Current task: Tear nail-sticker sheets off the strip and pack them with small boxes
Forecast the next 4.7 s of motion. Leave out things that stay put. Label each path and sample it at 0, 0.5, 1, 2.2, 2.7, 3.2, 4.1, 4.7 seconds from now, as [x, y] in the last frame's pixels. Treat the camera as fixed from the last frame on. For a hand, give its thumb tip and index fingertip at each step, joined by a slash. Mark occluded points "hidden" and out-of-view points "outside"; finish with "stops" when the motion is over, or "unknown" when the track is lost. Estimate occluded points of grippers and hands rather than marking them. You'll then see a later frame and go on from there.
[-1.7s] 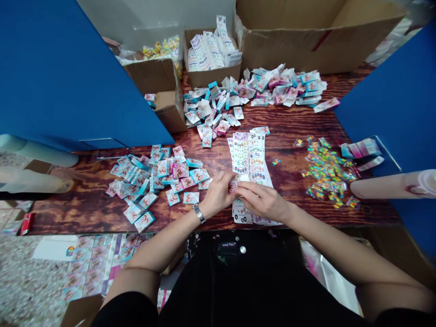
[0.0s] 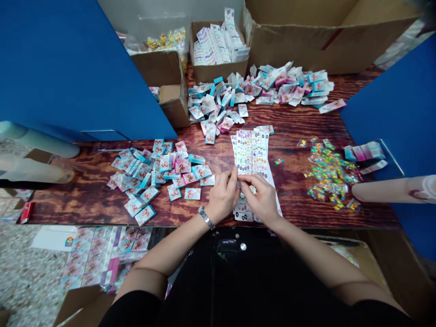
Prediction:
small pink printed box: [238, 184] [170, 159] stops
small blue printed box: [211, 134] [211, 134] [211, 134] [211, 134] [211, 134] [211, 132] [232, 173] [226, 186]
small clear packet of colorful pieces: [279, 162] [279, 162] [279, 162] [279, 162] [282, 161] [276, 162] [262, 168] [240, 175]
nail-sticker sheet: hidden [244, 193] [243, 192] [239, 180] [242, 185] hidden hidden hidden
left hand: [238, 187]/[239, 166] [196, 168]/[192, 148] [246, 195]/[247, 198] [242, 187]/[245, 187] [242, 190]/[244, 185] [218, 142]/[214, 135] [232, 185]/[238, 170] [224, 173]/[237, 182]
right hand: [244, 183]/[237, 178] [246, 173]/[243, 158] [246, 177]/[242, 176] [244, 185]/[239, 175] [287, 160]/[283, 159] [278, 164]/[276, 163] [263, 172]/[261, 165] [246, 184]/[237, 183]

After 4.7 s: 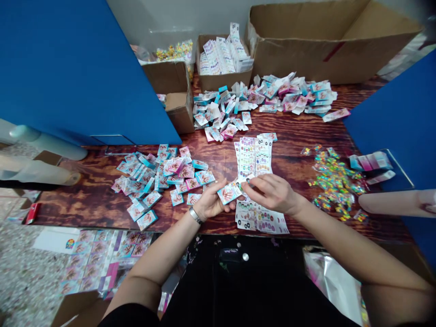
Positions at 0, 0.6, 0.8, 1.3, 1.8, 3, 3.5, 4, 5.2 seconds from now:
small blue printed box: [229, 193] [230, 193] [232, 190] [232, 194] [236, 191] [242, 186] [240, 185] [239, 189] [199, 183]
left hand: [227, 180]/[240, 189] [232, 180]/[238, 180] [240, 191]/[239, 184] [239, 201]/[240, 185] [243, 200]/[241, 180] [237, 196]/[243, 184] [240, 195]/[241, 187] [237, 195]/[242, 184] [210, 190]/[214, 175]
right hand: [249, 191]/[240, 190] [249, 199]/[238, 197] [249, 198]/[240, 198] [246, 202]/[235, 201] [250, 196]/[242, 190] [247, 188]/[244, 180] [248, 189]/[245, 182] [243, 189]/[241, 182] [247, 180]/[244, 166]

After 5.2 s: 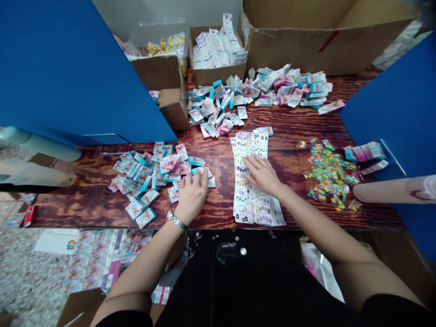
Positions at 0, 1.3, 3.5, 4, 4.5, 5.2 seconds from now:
small clear packet of colorful pieces: hidden hidden hidden [295, 183] [290, 182] [278, 183]
nail-sticker sheet: [243, 193] [242, 183] hidden hidden hidden hidden
left hand: [207, 186]/[210, 171] [244, 195]/[244, 196] unknown
right hand: [244, 175]/[241, 161] [253, 170]/[248, 166] [299, 167]/[297, 167] [299, 186]/[294, 182] [292, 187]/[291, 184] [282, 188]/[277, 184]

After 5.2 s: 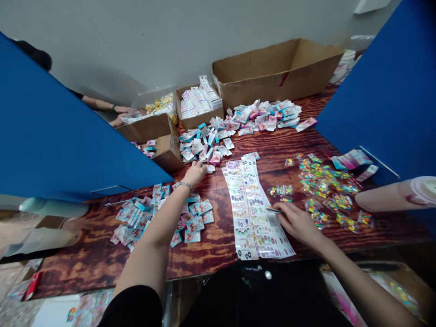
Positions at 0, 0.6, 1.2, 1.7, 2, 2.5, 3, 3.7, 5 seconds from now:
small blue printed box: [202, 164] [227, 192] [205, 195] [225, 212] [229, 213] [231, 212] [233, 215] [237, 210] [218, 215]
small pink printed box: [209, 169] [196, 177] stops
small clear packet of colorful pieces: [274, 209] [257, 214] [248, 209] [235, 204] [235, 206] hidden hidden hidden hidden
left hand: [206, 173]/[206, 170] [222, 193]/[223, 193] [202, 195]/[206, 194] [226, 206]/[231, 205] [237, 223]/[234, 206] [233, 219]/[233, 202] [236, 219]/[236, 202] [234, 221]/[240, 209] [219, 220]/[218, 201]
right hand: [279, 213]/[273, 210] [263, 216]/[257, 212] [257, 212]/[249, 209] [244, 206]/[238, 206] [244, 213]/[236, 214] [240, 217]/[231, 216] [242, 223]/[227, 218] [239, 214]/[237, 203] [242, 208]/[235, 196]

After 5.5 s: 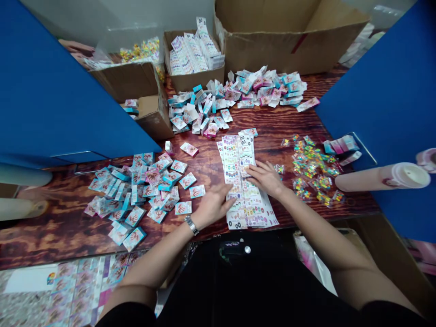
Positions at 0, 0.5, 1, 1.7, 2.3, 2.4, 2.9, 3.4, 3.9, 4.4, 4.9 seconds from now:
small pink printed box: [189, 149] [189, 149] [189, 149] [189, 149] [189, 149] [187, 145] [228, 171] [233, 183] stops
small clear packet of colorful pieces: hidden hidden hidden [280, 176] [275, 179] [277, 181] [259, 175] [243, 179] [243, 178] [243, 180] hidden
nail-sticker sheet: [235, 193] [243, 185] [233, 184] [235, 186] hidden hidden hidden hidden hidden hidden hidden
left hand: [236, 199]/[235, 188] [238, 181]/[241, 179] [240, 198]/[243, 182] [239, 189]/[239, 184] [203, 152]/[196, 141] [205, 151]/[197, 146] [223, 178]/[225, 161] [229, 190]/[235, 175] stops
right hand: [250, 179]/[245, 172] [255, 184]/[247, 179] [239, 194]/[232, 186] [281, 177]/[278, 176] [277, 181]/[278, 176] [278, 183]/[280, 179] [264, 180]/[259, 175] [251, 186]/[244, 185] [250, 188]/[240, 186] [250, 187]/[239, 183] [245, 193]/[233, 190]

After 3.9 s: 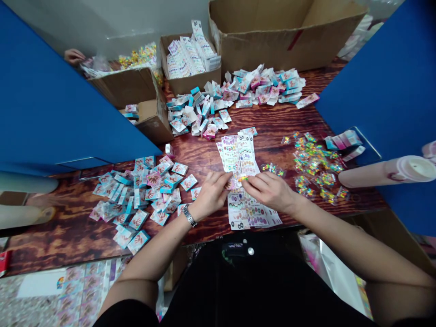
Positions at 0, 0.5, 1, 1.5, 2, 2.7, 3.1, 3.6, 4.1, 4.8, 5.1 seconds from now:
small pink printed box: [233, 183] [236, 183] [234, 184] [234, 184] [238, 184] [238, 183] [236, 183] [218, 185] [192, 170] stops
left hand: [228, 188]/[236, 173] [231, 189]/[239, 174] [230, 189]/[238, 175] [231, 190]/[238, 176] [233, 193]/[243, 178] [230, 191]/[239, 172] [230, 191]/[235, 170] [217, 190]/[218, 168] [238, 200]/[239, 187] [246, 192]/[255, 200] [239, 179]/[244, 177]
right hand: [250, 187]/[240, 186] [250, 187]/[239, 183] [245, 193]/[233, 190] [247, 197]/[240, 184] [247, 188]/[243, 177] [243, 184]/[242, 177] [245, 186]/[237, 179] [248, 185]/[240, 172] [250, 180]/[245, 172] [254, 189]/[246, 187] [261, 203]/[250, 200]

